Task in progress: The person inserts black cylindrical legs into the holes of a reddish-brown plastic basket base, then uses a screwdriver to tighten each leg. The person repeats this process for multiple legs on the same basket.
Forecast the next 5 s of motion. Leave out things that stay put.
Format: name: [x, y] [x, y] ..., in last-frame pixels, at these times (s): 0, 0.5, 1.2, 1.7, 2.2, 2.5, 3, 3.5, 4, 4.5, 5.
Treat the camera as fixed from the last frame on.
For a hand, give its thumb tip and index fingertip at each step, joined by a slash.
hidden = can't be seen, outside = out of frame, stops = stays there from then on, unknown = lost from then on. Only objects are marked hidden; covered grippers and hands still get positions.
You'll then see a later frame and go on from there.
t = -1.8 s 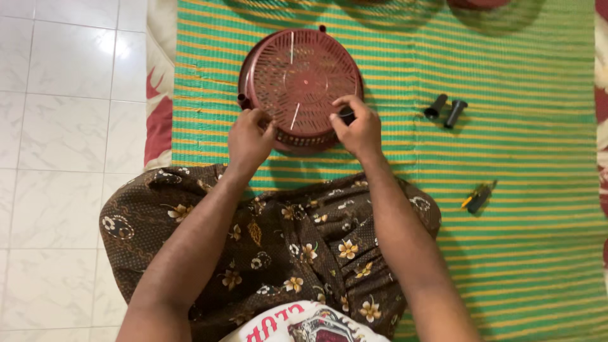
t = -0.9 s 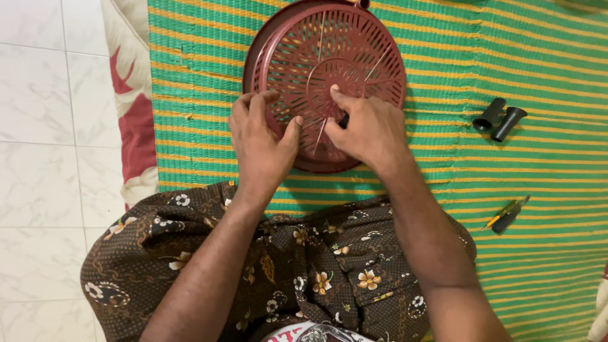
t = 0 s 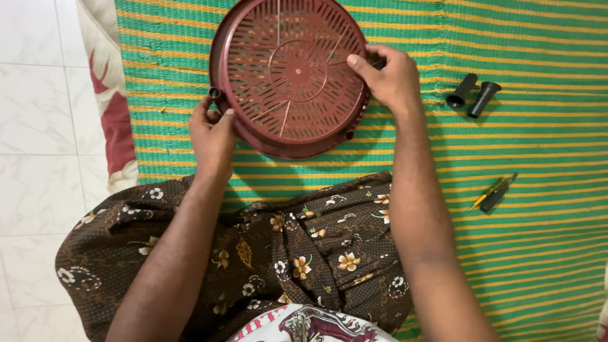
reddish-brown plastic basket: [290, 72] [279, 55] [271, 51] [260, 50] [257, 53] [256, 50] [259, 48] [259, 47] [272, 35] [274, 19] [299, 17]
black cylindrical plastic leg: [378, 63] [381, 79] [383, 88] [388, 66] [299, 116] [298, 117] [302, 115] [303, 128] [305, 127] [319, 111] [335, 140]
left hand: [232, 109]/[216, 90] [201, 76]/[175, 49] [158, 48]/[148, 48] [189, 65]/[185, 49] [193, 67]/[175, 48] [194, 66]/[175, 48] [198, 69]/[183, 54] [202, 65]/[181, 52] [241, 69]/[199, 34] [290, 105]/[277, 69] [303, 107]/[291, 70]
right hand: [350, 61]/[362, 51] [368, 45]/[371, 53] [376, 43]/[374, 52] [364, 50]/[367, 64] [283, 129]/[263, 123] [281, 132]/[262, 125] [283, 124]/[268, 123] [280, 123]/[281, 115] [287, 123]/[294, 119] [300, 100]/[306, 100] [328, 101]/[323, 103]

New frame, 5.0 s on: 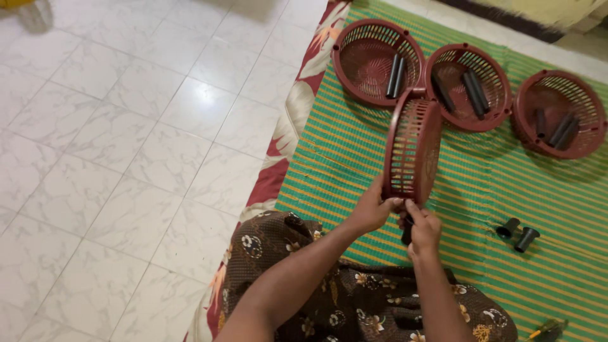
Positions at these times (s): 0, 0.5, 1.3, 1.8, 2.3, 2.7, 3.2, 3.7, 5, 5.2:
reddish-brown plastic basket: [413, 148] [377, 151] [369, 155] [391, 141] [409, 132] [410, 127] [409, 130] [409, 128] [413, 131] [415, 131]
black cylindrical plastic leg: [408, 231] [418, 223] [416, 188] [422, 162] [416, 148] [414, 158] [409, 159] [406, 159] [407, 162] [409, 166]
left hand: [400, 197]/[397, 174] [370, 164]/[367, 138] [361, 172]/[360, 161] [372, 139]/[383, 128] [382, 147]/[389, 118] [382, 146]/[383, 116] [381, 150]/[379, 120] [382, 150]/[381, 120] [383, 153]/[383, 124] [383, 154]/[386, 126]
right hand: [410, 201]/[403, 203] [432, 214]/[432, 195] [423, 200]/[431, 177] [423, 176]/[438, 157] [422, 164]/[444, 145] [418, 171]/[439, 158] [411, 173]/[427, 166] [409, 174]/[426, 163] [404, 176]/[429, 160] [406, 178]/[432, 165]

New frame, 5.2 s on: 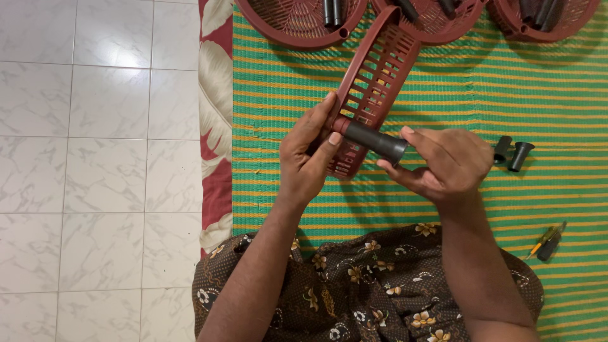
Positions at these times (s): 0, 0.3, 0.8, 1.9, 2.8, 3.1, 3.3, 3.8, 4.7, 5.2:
reddish-brown plastic basket: [373, 89] [378, 92] [380, 87] [384, 94] [391, 97] [391, 97] [390, 96] [391, 94] [379, 106] [367, 101]
left hand: [340, 134]/[331, 94] [343, 138]/[337, 96] [344, 134]/[338, 94] [348, 135]/[341, 96] [348, 144]/[346, 104] [348, 144]/[343, 105] [349, 143]/[342, 107] [350, 140]/[343, 105] [351, 142]/[342, 105] [345, 136]/[334, 99]
right hand: [377, 159]/[406, 134] [381, 160]/[411, 144] [381, 173]/[401, 136] [374, 162]/[395, 125] [397, 140]/[396, 136] [381, 174]/[400, 150] [381, 169]/[396, 149] [381, 158]/[389, 139] [401, 133]/[393, 137] [376, 163]/[403, 137]

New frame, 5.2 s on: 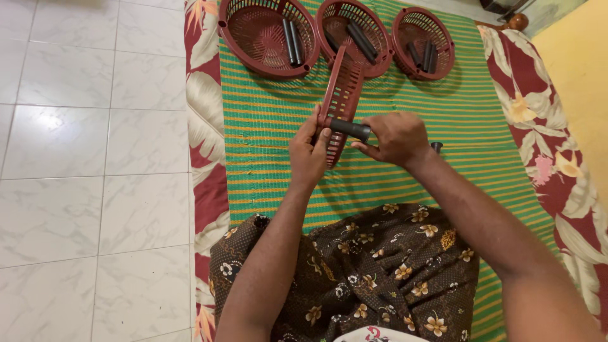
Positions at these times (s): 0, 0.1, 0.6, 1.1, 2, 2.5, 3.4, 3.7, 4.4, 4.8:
reddish-brown plastic basket: [341, 103] [340, 104] [337, 103] [338, 100] [336, 99] [342, 100] [329, 106] stops
black cylindrical plastic leg: [351, 128] [351, 129] [353, 126] [356, 128] [346, 129] [351, 138] [344, 132] [345, 137] [342, 135] [339, 138]
left hand: [328, 129]/[318, 103] [328, 129]/[318, 104] [329, 129]/[319, 104] [331, 130]/[320, 104] [314, 122]/[316, 105] [321, 126]/[320, 106] [320, 127]/[314, 110] [321, 130]/[312, 109] [315, 133]/[311, 116] [321, 135]/[312, 116]
right hand: [352, 143]/[367, 123] [352, 142]/[369, 124] [359, 127]/[368, 134] [365, 111]/[366, 140] [346, 134]/[352, 122] [358, 126]/[348, 138] [344, 141]/[360, 129] [349, 123]/[358, 148] [344, 143]/[365, 132] [347, 136]/[353, 141]

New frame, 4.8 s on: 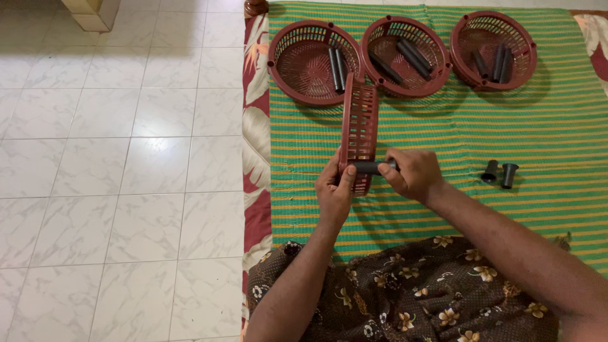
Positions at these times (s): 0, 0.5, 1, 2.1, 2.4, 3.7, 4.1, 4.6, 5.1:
reddish-brown plastic basket: [359, 133] [372, 133] [370, 132] [364, 133] [363, 134] [365, 137] [367, 134] [366, 140] [372, 139]
black cylindrical plastic leg: [374, 167] [380, 173] [379, 165] [381, 165] [378, 165] [381, 173] [393, 174] [352, 161] [331, 176]
left hand: [352, 167]/[344, 147] [366, 171]/[355, 145] [356, 165]/[349, 155] [356, 170]/[361, 167] [357, 169]/[362, 165] [371, 181]/[371, 174] [374, 171]/[374, 165] [331, 161]/[339, 152] [321, 168]/[332, 156]
right hand: [382, 166]/[392, 169] [391, 157]/[391, 183] [378, 173]/[395, 164] [382, 172]/[395, 158] [381, 170]/[393, 161] [383, 180]/[387, 173] [391, 156]/[388, 172] [571, 133]/[535, 137] [558, 204]/[550, 203]

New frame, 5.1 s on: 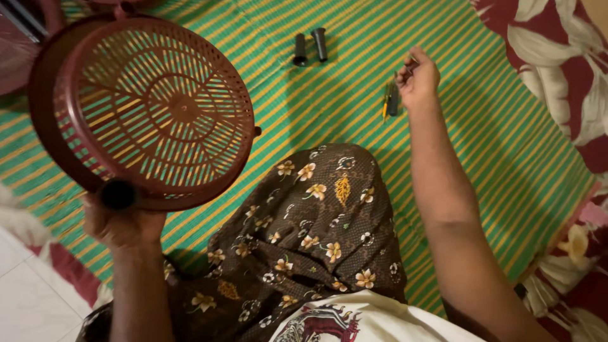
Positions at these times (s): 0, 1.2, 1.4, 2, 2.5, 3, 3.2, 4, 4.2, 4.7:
reddish-brown plastic basket: [144, 112] [152, 112] [131, 118] [125, 127] [137, 147] [152, 167] [158, 162] [136, 159] stops
black cylindrical plastic leg: [118, 195] [143, 205] [134, 200] [137, 186] [152, 173] [135, 191] [136, 181] [137, 169] [140, 169] [142, 164]
yellow-green screwdriver: [388, 100] [149, 254] [107, 263] [105, 266] [168, 197] [168, 180] [168, 174] [169, 141] [178, 149] [170, 150]
left hand: [85, 203]/[105, 168] [95, 210]/[120, 178] [89, 211]/[109, 177] [92, 201]/[112, 174] [93, 181]/[119, 165] [111, 176]/[139, 168] [109, 173]/[127, 166] [114, 191]/[73, 153] [117, 192]/[75, 157] [113, 187]/[95, 159]
right hand: [418, 47]/[412, 50] [181, 302]/[182, 273] [125, 279]/[113, 290] [120, 280]/[114, 292] [145, 229]/[135, 196] [144, 206]/[139, 174] [145, 189]/[139, 160] [167, 157]/[170, 122] [171, 161]/[176, 128] [181, 158]/[180, 127]

